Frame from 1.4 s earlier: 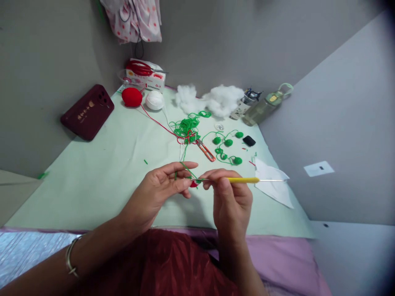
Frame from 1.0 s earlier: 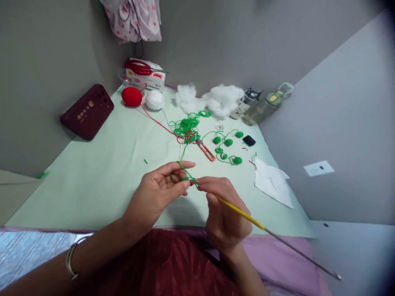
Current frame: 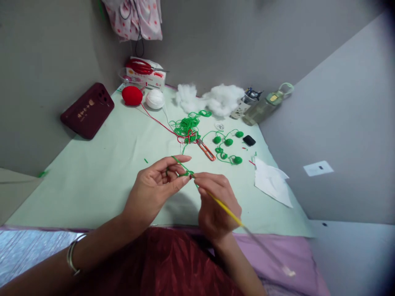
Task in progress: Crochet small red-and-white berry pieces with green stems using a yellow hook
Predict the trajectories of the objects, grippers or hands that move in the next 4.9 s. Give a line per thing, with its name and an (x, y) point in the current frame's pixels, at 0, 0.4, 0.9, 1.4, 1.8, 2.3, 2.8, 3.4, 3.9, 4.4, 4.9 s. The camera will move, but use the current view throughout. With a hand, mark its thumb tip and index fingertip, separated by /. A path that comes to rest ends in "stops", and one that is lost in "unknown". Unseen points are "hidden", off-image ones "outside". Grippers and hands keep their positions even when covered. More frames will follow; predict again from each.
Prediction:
yellow-handled crochet hook: (227, 210) (245, 190) (247, 192) (236, 181) (245, 184) (252, 193) (249, 192) (249, 190) (252, 191) (248, 188) (241, 179)
red, white and green crochet berry: (188, 175) (190, 176) (186, 173) (195, 180) (192, 180) (189, 180) (188, 181) (189, 181) (189, 182) (190, 183) (193, 184)
left hand: (195, 175)/(191, 159) (192, 173)/(195, 160) (191, 170)/(194, 162) (199, 180)/(198, 163) (195, 178)/(197, 173) (194, 175)/(195, 175) (192, 176)/(194, 176) (193, 177)/(195, 177) (195, 177)/(195, 178) (195, 177)/(195, 177) (198, 178)/(199, 176)
right hand: (198, 188)/(190, 182) (218, 179)/(208, 179) (216, 180)/(208, 176) (212, 176)/(204, 174) (223, 176)/(213, 176) (225, 181)/(214, 181) (223, 181)/(211, 182) (223, 181)/(211, 182) (225, 181)/(212, 183) (223, 181)/(211, 183) (224, 176)/(214, 180)

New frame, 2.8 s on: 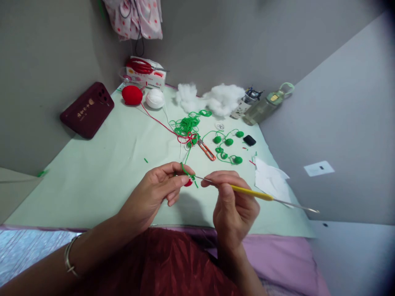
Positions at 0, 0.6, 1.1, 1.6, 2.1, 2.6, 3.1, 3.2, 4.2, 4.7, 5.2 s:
yellow-handled crochet hook: (250, 192) (250, 191) (253, 192) (249, 189) (242, 179) (238, 182) (234, 191) (240, 190) (235, 227) (245, 181) (240, 186)
red, white and green crochet berry: (188, 181) (189, 181) (189, 182) (189, 183) (193, 184) (197, 187) (198, 189) (197, 186) (190, 179) stops
left hand: (192, 176)/(194, 176) (192, 177)/(195, 178) (195, 177)/(195, 179) (195, 177)/(195, 178) (198, 178)/(199, 176) (200, 183)/(197, 153) (204, 185)/(193, 153) (202, 183)/(192, 152) (190, 182)/(188, 154) (195, 176)/(191, 155) (193, 174)/(189, 155)
right hand: (223, 182)/(212, 183) (223, 181)/(211, 182) (225, 182)/(212, 183) (223, 181)/(211, 184) (224, 176)/(214, 180) (219, 177)/(208, 179) (210, 183)/(202, 182) (215, 181)/(208, 180) (205, 200)/(196, 195) (222, 178)/(211, 180) (215, 179)/(204, 179)

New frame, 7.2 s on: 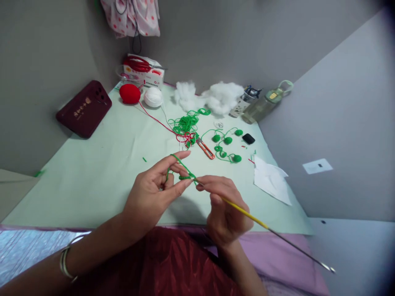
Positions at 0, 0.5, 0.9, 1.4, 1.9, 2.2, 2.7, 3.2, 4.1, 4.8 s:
yellow-handled crochet hook: (244, 213) (247, 188) (204, 218) (235, 177) (245, 194) (219, 231) (202, 225) (246, 188) (236, 183) (251, 189)
left hand: (192, 179)/(188, 154) (193, 174)/(193, 158) (197, 177)/(196, 161) (195, 174)/(197, 165) (195, 179)/(194, 164) (190, 174)/(190, 162) (196, 178)/(191, 156) (198, 181)/(201, 162) (200, 181)/(200, 163) (196, 169)/(196, 154)
right hand: (213, 192)/(202, 189) (222, 181)/(209, 179) (195, 187)/(188, 179) (213, 172)/(205, 172) (214, 185)/(203, 183) (193, 194)/(185, 187) (191, 189)/(181, 183) (218, 180)/(206, 182) (211, 176)/(203, 175) (215, 178)/(207, 174)

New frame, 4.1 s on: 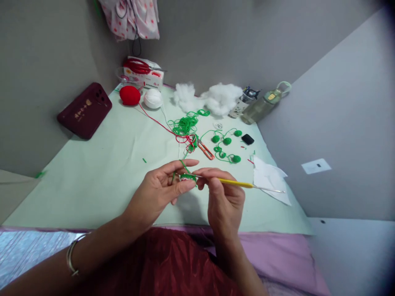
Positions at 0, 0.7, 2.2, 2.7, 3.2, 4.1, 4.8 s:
yellow-handled crochet hook: (235, 183) (249, 189) (234, 180) (240, 178) (241, 179) (241, 216) (233, 199)
red, white and green crochet berry: (189, 179) (188, 173) (197, 183) (196, 183) (200, 190) (192, 178) (199, 176)
left hand: (199, 181)/(199, 164) (196, 170)/(195, 154) (205, 177)/(205, 159) (202, 173)/(203, 163) (205, 185)/(205, 169) (199, 171)/(197, 158) (199, 169)/(197, 156)
right hand: (210, 176)/(202, 175) (214, 178)/(206, 174) (211, 172)/(202, 171) (217, 172)/(209, 171) (218, 167)/(212, 166) (210, 195)/(202, 190) (210, 183)/(208, 180)

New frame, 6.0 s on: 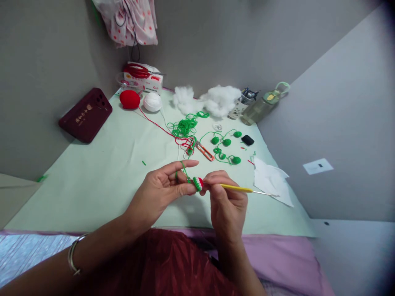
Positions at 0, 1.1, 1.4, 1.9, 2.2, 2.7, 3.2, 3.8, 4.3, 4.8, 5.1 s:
yellow-handled crochet hook: (236, 188) (237, 189) (240, 191) (237, 190) (237, 191) (236, 192) (234, 203) (233, 190) (235, 192) (236, 193) (237, 195)
left hand: (201, 186)/(198, 163) (200, 189)/(198, 163) (199, 184)/(198, 164) (200, 189)/(198, 165) (200, 189)/(197, 161) (201, 191)/(195, 157) (203, 188)/(195, 157) (201, 186)/(194, 157) (198, 180)/(192, 158) (196, 180)/(190, 171) (195, 179)/(188, 178)

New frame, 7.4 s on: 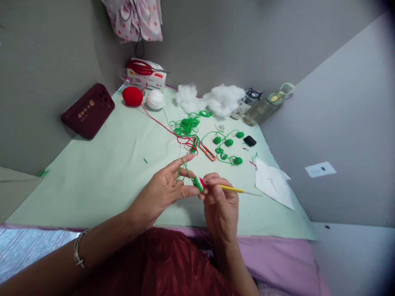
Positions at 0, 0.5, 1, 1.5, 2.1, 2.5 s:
yellow-handled crochet hook: (230, 188) (236, 183) (241, 184) (244, 190) (189, 114) (165, 102)
red, white and green crochet berry: (199, 184) (197, 182) (201, 182) (201, 184) (169, 140) (148, 131)
orange thread snips: (207, 150) (207, 150) (207, 150) (207, 150) (208, 147) (216, 148)
left hand: (204, 187)/(194, 156) (203, 182)/(201, 163) (206, 182)/(196, 182) (199, 174)/(204, 183) (177, 125)/(168, 135) (145, 129)/(148, 124)
right hand: (215, 184)/(208, 184) (221, 180)/(214, 182) (228, 182)/(218, 186) (219, 180)/(212, 180) (212, 151)/(208, 148) (225, 155)/(219, 151)

